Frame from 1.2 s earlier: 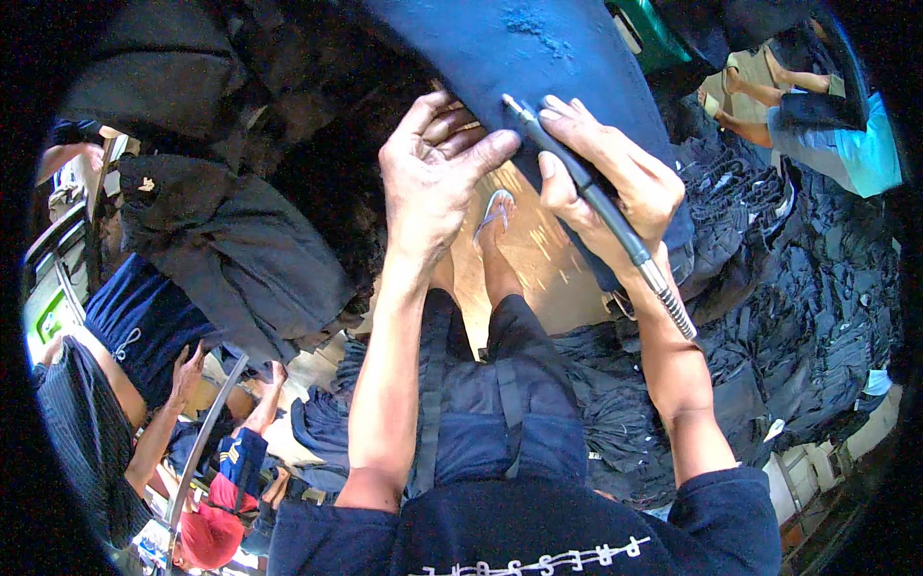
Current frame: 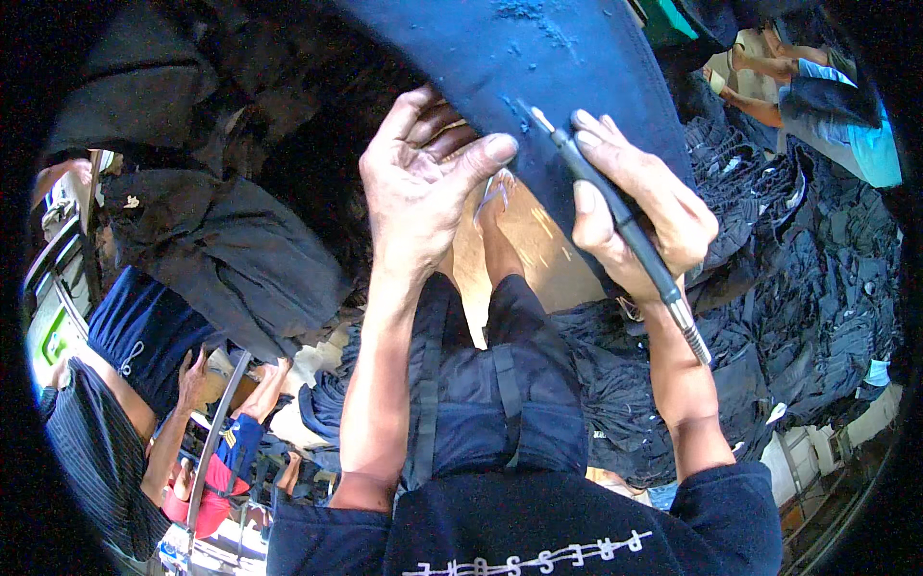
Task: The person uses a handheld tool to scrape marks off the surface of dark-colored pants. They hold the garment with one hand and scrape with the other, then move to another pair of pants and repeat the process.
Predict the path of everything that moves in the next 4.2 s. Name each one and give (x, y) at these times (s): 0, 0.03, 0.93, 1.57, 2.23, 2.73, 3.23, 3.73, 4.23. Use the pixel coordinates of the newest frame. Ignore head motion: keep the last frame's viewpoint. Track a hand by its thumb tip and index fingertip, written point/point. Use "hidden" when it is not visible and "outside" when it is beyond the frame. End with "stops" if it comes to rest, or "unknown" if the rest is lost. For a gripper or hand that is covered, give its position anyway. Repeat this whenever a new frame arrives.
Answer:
black handheld rotary tool: (623, 219) (621, 216) (623, 230) (736, 290) (680, 325) (717, 456) (782, 475) (804, 377) (771, 318)
dark blue distressed pants: (534, 65) (533, 65) (536, 71) (507, 31) (555, 96) (646, 291) (785, 331) (125, 427) (190, 355)
left hand: (514, 144)/(465, 86) (514, 145)/(464, 86) (507, 134)/(456, 77) (318, 127)/(260, 85) outside (690, 209)/(670, 164) unknown
right hand: (586, 177)/(585, 137) (586, 171)/(585, 133) (591, 190)/(593, 149) (743, 245)/(743, 229) (687, 293)/(700, 288) (740, 438)/(747, 442) (805, 452)/(811, 456) (823, 360)/(822, 342) (783, 279)/(794, 295)

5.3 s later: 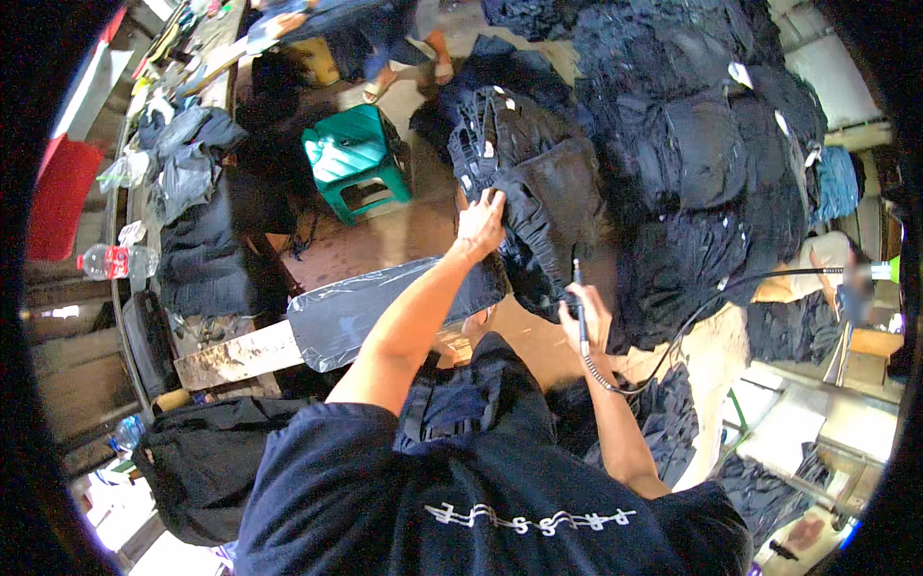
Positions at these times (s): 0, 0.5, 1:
black handheld rotary tool: (581, 310) (385, 379) (450, 271)
dark gray pants: (548, 216) (421, 289) (375, 308)
left hand: (498, 229)/(502, 193) (299, 293)/(300, 268) (333, 341)/(299, 322)
right hand: (568, 302)/(573, 289) (371, 391)/(364, 379) (423, 291)/(422, 256)

